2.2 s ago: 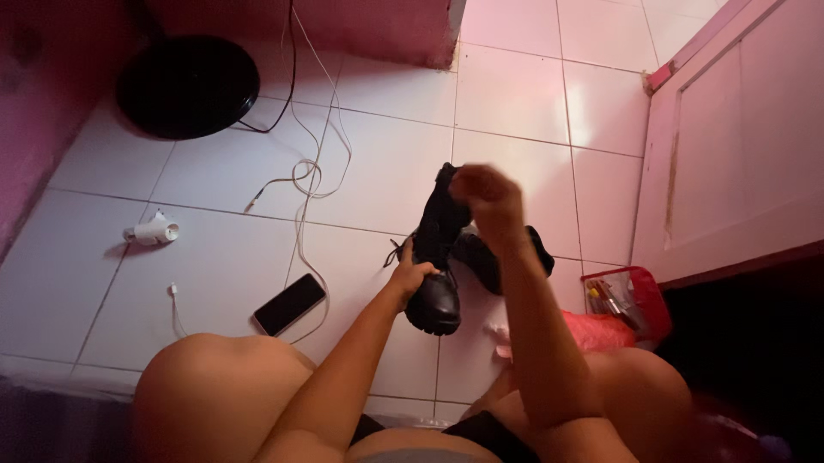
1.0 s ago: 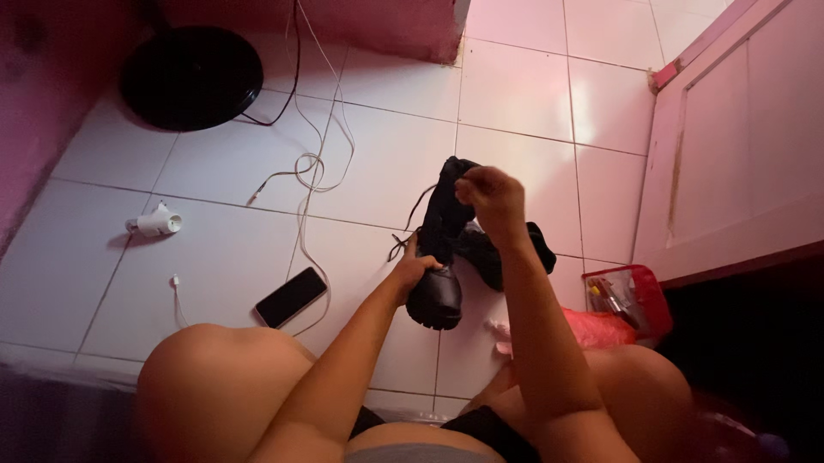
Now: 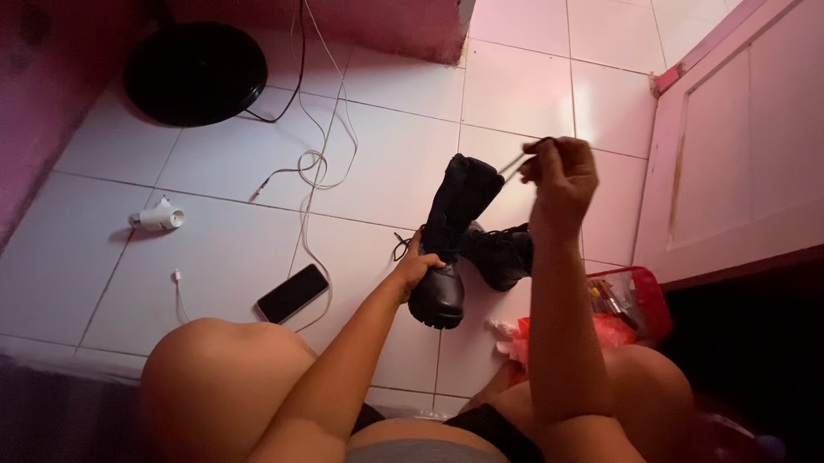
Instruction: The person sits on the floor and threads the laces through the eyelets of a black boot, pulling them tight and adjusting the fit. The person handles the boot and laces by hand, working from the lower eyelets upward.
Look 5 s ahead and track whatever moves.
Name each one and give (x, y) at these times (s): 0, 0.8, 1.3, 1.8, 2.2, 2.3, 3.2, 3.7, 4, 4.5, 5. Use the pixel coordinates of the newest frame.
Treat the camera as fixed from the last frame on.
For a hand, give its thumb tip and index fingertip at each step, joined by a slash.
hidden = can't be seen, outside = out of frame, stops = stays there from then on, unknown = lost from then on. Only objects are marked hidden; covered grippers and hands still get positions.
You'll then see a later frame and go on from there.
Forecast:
black bootlace: (507, 171) (426, 222) (489, 178) (446, 225) (419, 242) (421, 239) (421, 217) (423, 220) (430, 220) stops
left hand: (440, 265)/(427, 225) (447, 267)/(433, 228) (442, 271)/(422, 235) (437, 269)/(430, 242) (434, 257)/(434, 244) (441, 267)/(436, 246) (444, 266)/(440, 239) stops
right hand: (544, 144)/(546, 142) (435, 211)/(437, 214) (510, 175)/(491, 148) (502, 161)/(498, 140) (464, 202)/(453, 196) (448, 211)/(439, 208) (451, 188)/(445, 183) (456, 198)/(454, 190) (455, 194)/(456, 187) (448, 207)/(451, 201) (451, 211)/(451, 207)

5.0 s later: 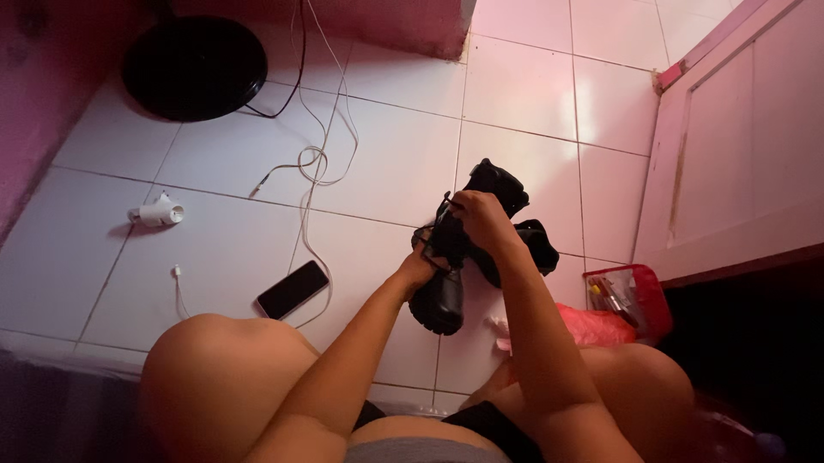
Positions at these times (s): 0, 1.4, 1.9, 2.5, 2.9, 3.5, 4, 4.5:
black lace-up boot: (451, 247) (448, 246) (446, 247) (446, 241) (443, 234) (438, 227) stops
black bootlace: (435, 221) (431, 223) (431, 225) (423, 215) (410, 218) (410, 219) (415, 220) (447, 213)
left hand: (448, 267)/(438, 234) (447, 261)/(440, 236) (445, 263)/(425, 231) (446, 256)/(432, 230) (437, 245)/(434, 231) (437, 247)/(430, 223) stops
right hand: (453, 210)/(454, 206) (452, 213)/(447, 204) (451, 211)/(444, 205) (444, 216)/(434, 204) (433, 232)/(424, 205) (447, 206)/(445, 200) (444, 211)/(442, 201) (486, 176)/(479, 179)

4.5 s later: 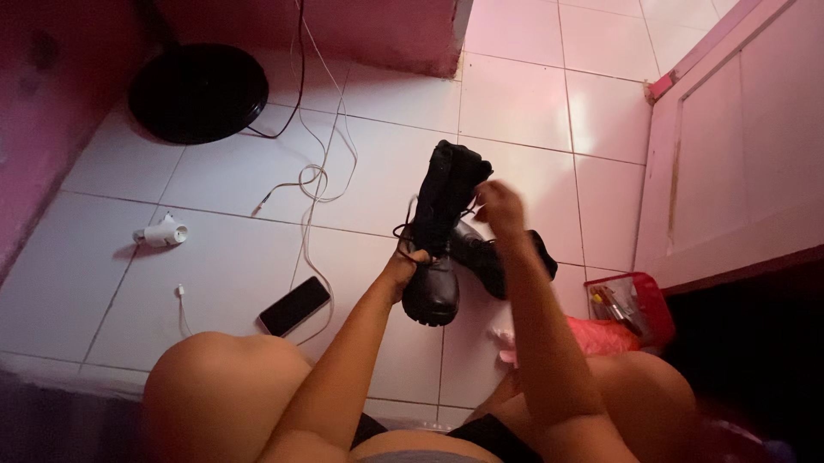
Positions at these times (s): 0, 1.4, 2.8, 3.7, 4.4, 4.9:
black lace-up boot: (435, 235) (442, 238) (441, 238) (435, 248) (444, 259) (446, 274)
black bootlace: (444, 221) (467, 214) (479, 204) (497, 176) (499, 187) (531, 196)
left hand: (431, 259)/(432, 239) (435, 263)/(426, 229) (434, 261)/(426, 230) (431, 270)/(421, 237) (436, 282)/(423, 247) (437, 294)/(426, 257)
right hand: (482, 185)/(475, 188) (490, 195)/(480, 183) (485, 212)/(485, 206) (527, 175)/(516, 163) (513, 170)/(499, 163) (561, 170)/(555, 147)

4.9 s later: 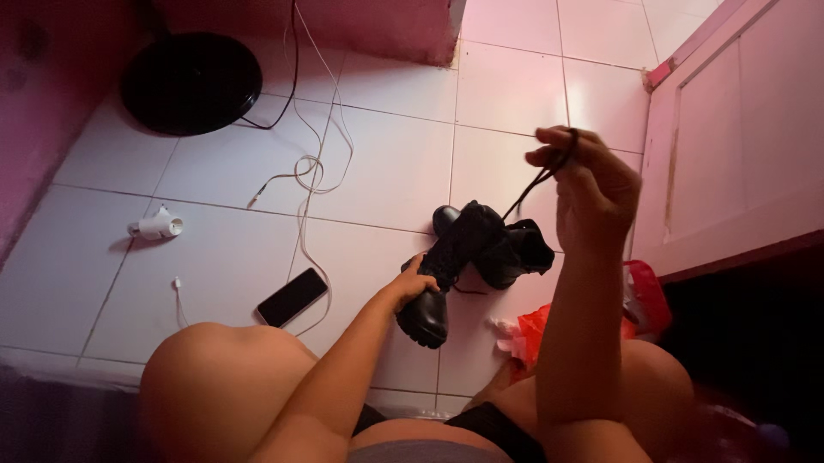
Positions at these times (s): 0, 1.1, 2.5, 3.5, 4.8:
black lace-up boot: (444, 268) (443, 259) (448, 251) stops
black bootlace: (530, 188) (465, 194) (473, 192) (466, 214) (467, 212)
left hand: (435, 288)/(425, 251) (436, 279)/(431, 238) (438, 273)/(428, 228) (438, 274)/(427, 227) (436, 271)/(421, 224)
right hand: (561, 161)/(555, 138) (477, 192)/(471, 182) (489, 186)/(483, 174) (475, 207)/(469, 208) (479, 211)/(468, 192)

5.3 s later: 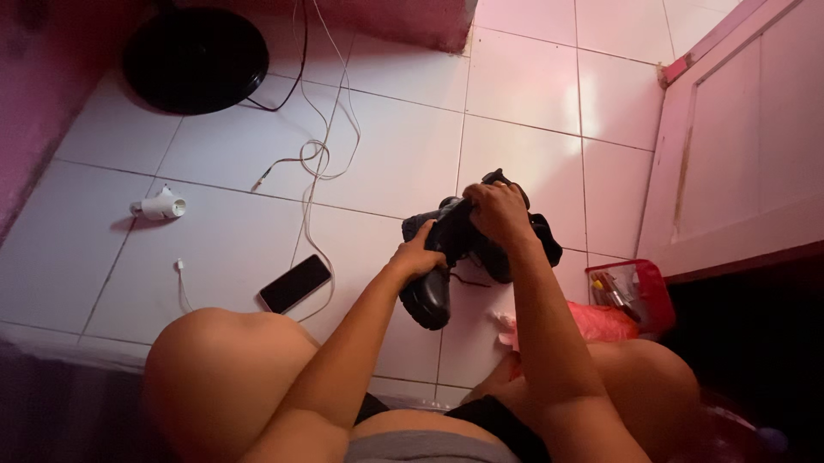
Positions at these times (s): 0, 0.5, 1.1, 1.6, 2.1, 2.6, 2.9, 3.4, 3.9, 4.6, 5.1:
black lace-up boot: (449, 242) (449, 242) (448, 242) (450, 242) (450, 235) (446, 228) stops
right hand: (481, 209)/(469, 197) (494, 203)/(485, 205) (485, 209)/(480, 194) (481, 204)/(474, 196) (475, 197)/(472, 199) (462, 192)/(459, 192) (460, 192)/(485, 190) (464, 190)/(482, 192) (463, 185)/(481, 188) (454, 187)/(472, 187) (461, 189)/(483, 192)

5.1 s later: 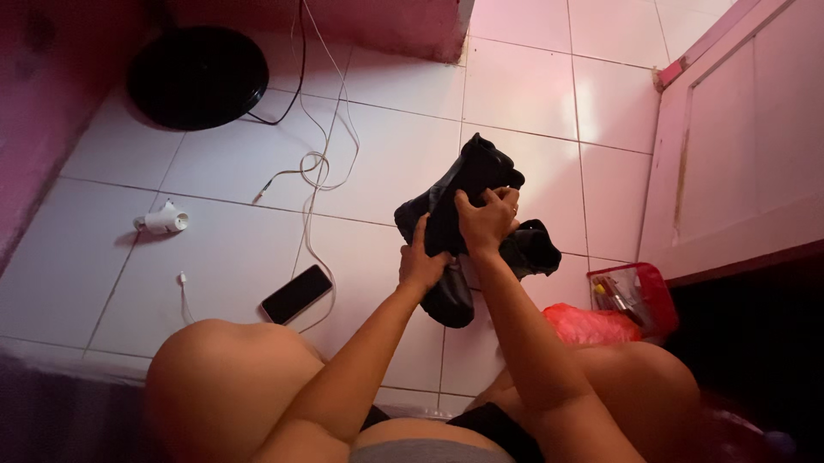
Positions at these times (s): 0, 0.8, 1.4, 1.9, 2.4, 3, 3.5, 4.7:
black bootlace: (458, 213) (454, 205) (454, 202) (502, 169) (448, 200) (445, 202) (505, 199) (466, 217)
left hand: (454, 260)/(424, 212) (444, 254)/(417, 213) (442, 255)/(418, 216) (436, 254)/(420, 219) (435, 247)/(432, 221) (440, 250)/(436, 223) (443, 261)/(437, 225) (436, 253)/(440, 228)
right hand: (457, 193)/(479, 196) (450, 202)/(463, 189) (450, 202)/(458, 187) (543, 165)/(538, 164) (497, 178)/(494, 163) (458, 202)/(459, 187) (534, 159)/(534, 161) (470, 208)/(471, 210)

